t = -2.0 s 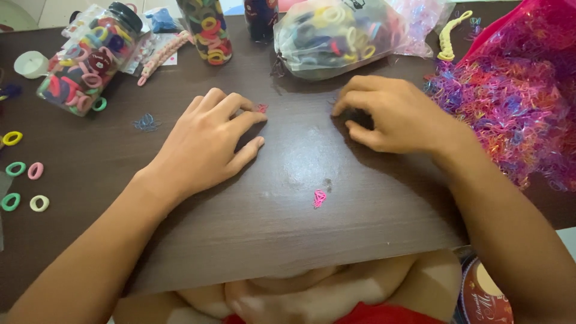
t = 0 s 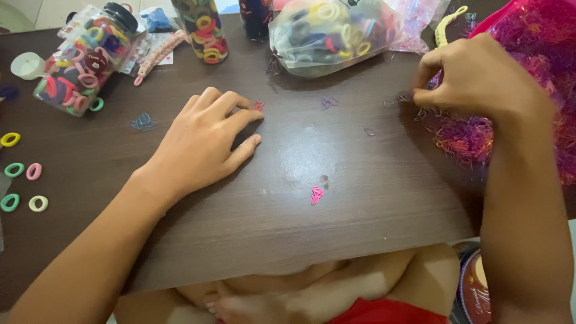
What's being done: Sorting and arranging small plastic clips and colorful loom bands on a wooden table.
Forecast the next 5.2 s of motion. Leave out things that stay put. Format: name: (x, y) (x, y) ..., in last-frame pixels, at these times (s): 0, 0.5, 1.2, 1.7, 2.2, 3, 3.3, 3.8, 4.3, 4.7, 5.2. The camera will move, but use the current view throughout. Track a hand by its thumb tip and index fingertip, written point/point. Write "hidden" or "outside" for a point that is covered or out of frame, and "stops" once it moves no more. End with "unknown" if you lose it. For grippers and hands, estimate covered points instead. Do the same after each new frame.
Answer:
small bunch of purple loom bands: (369, 132) (369, 132) (369, 132) (369, 132) (369, 132) (369, 132) (372, 137) (370, 138) (318, 101) (319, 107) (319, 107)
right hand: (429, 100)/(426, 95) (430, 100)/(417, 95) (430, 94)/(412, 89) (403, 108)/(392, 93) (449, 90)/(441, 81) (422, 93)/(422, 84) (384, 129)/(377, 125) (384, 144)/(376, 132) (337, 99)/(331, 85) (403, 66)/(402, 47) (460, 79)/(455, 73)

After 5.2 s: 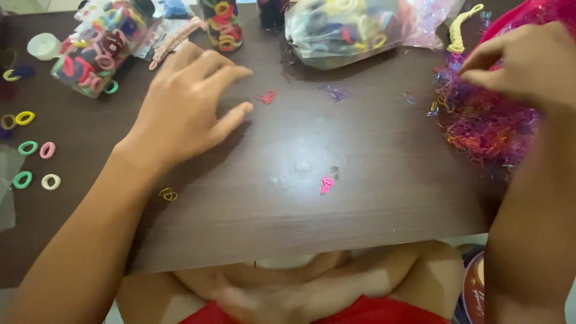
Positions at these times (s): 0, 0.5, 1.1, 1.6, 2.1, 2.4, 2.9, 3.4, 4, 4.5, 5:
left hand: (244, 102)/(246, 71) (251, 112)/(255, 83) (253, 114)/(257, 86) (253, 115)/(257, 87) (252, 116)/(256, 87) (252, 117)/(255, 87) stops
right hand: (474, 77)/(469, 70) (448, 100)/(454, 93) (457, 83)/(457, 69) (454, 89)/(456, 74) (436, 76)/(438, 63) (445, 65)/(452, 58) (425, 83)/(424, 69) (419, 79)/(427, 66) (427, 66)/(434, 53) (431, 72)/(445, 59) (433, 72)/(448, 69)

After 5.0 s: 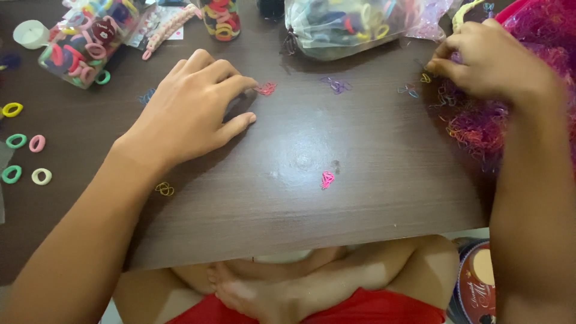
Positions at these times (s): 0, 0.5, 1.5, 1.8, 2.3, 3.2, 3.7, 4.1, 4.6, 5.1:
small bunch of yellow loom bands: (426, 78) (425, 78) (305, 122) (263, 104) (156, 191) (164, 187) stops
left hand: (249, 112)/(252, 84) (249, 112)/(252, 83) (300, 125)/(296, 119) (248, 98)/(249, 98) (143, 193)/(144, 184) (167, 200)/(168, 174) (140, 78)/(148, 56) (174, 106)/(175, 85) (144, 97)/(162, 86) (165, 95)/(160, 88)
right hand: (430, 67)/(444, 63) (435, 81)/(441, 65) (310, 120)/(313, 120) (310, 109)/(309, 96) (335, 79)/(340, 77) (439, 28)/(438, 20) (439, 63)/(443, 45) (434, 70)/(441, 53) (430, 75)/(439, 55) (427, 77)/(437, 57)

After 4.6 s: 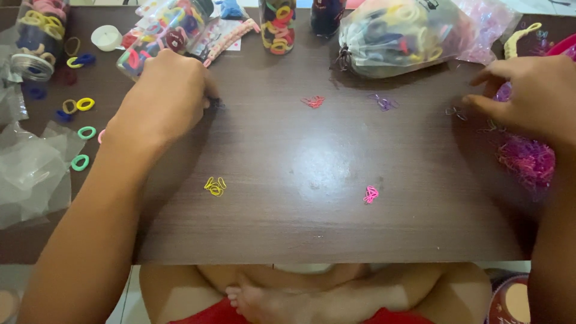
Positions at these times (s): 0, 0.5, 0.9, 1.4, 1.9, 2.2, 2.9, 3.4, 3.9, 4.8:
small bunch of blue loom bands: (457, 112) (457, 112) (457, 112) (457, 112) (457, 112) (452, 111) (339, 166) hidden hidden hidden
left hand: (196, 101)/(212, 92) (214, 100)/(210, 93) (211, 99)/(211, 90) (235, 83)/(227, 73) (284, 101)/(278, 94) (284, 101)/(278, 94) (331, 162)/(327, 157) (220, 88)/(214, 82) (209, 96)/(207, 85) (291, 121)/(281, 115)
right hand: (471, 97)/(482, 78) (468, 98)/(479, 80) (465, 100)/(479, 79) (515, 110)/(511, 104) (483, 127)/(492, 110) (471, 121)/(473, 110) (346, 150)/(356, 163) (384, 100)/(392, 89) (493, 68)/(500, 59) (467, 119)/(465, 111)

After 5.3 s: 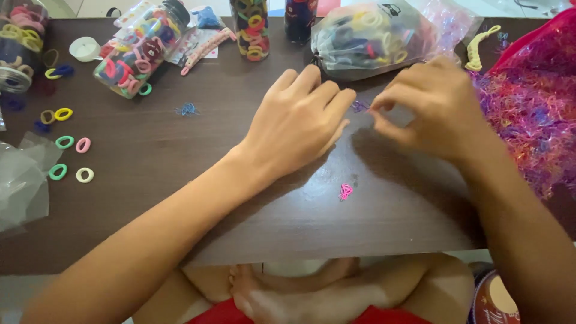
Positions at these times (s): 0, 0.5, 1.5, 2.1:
left hand: (344, 115)/(340, 99) (297, 96)/(289, 97) (294, 87)/(292, 88) (297, 89)/(292, 93)
right hand: (379, 104)/(381, 105) (387, 91)/(394, 78) (434, 78)/(426, 66) (368, 103)/(353, 98)

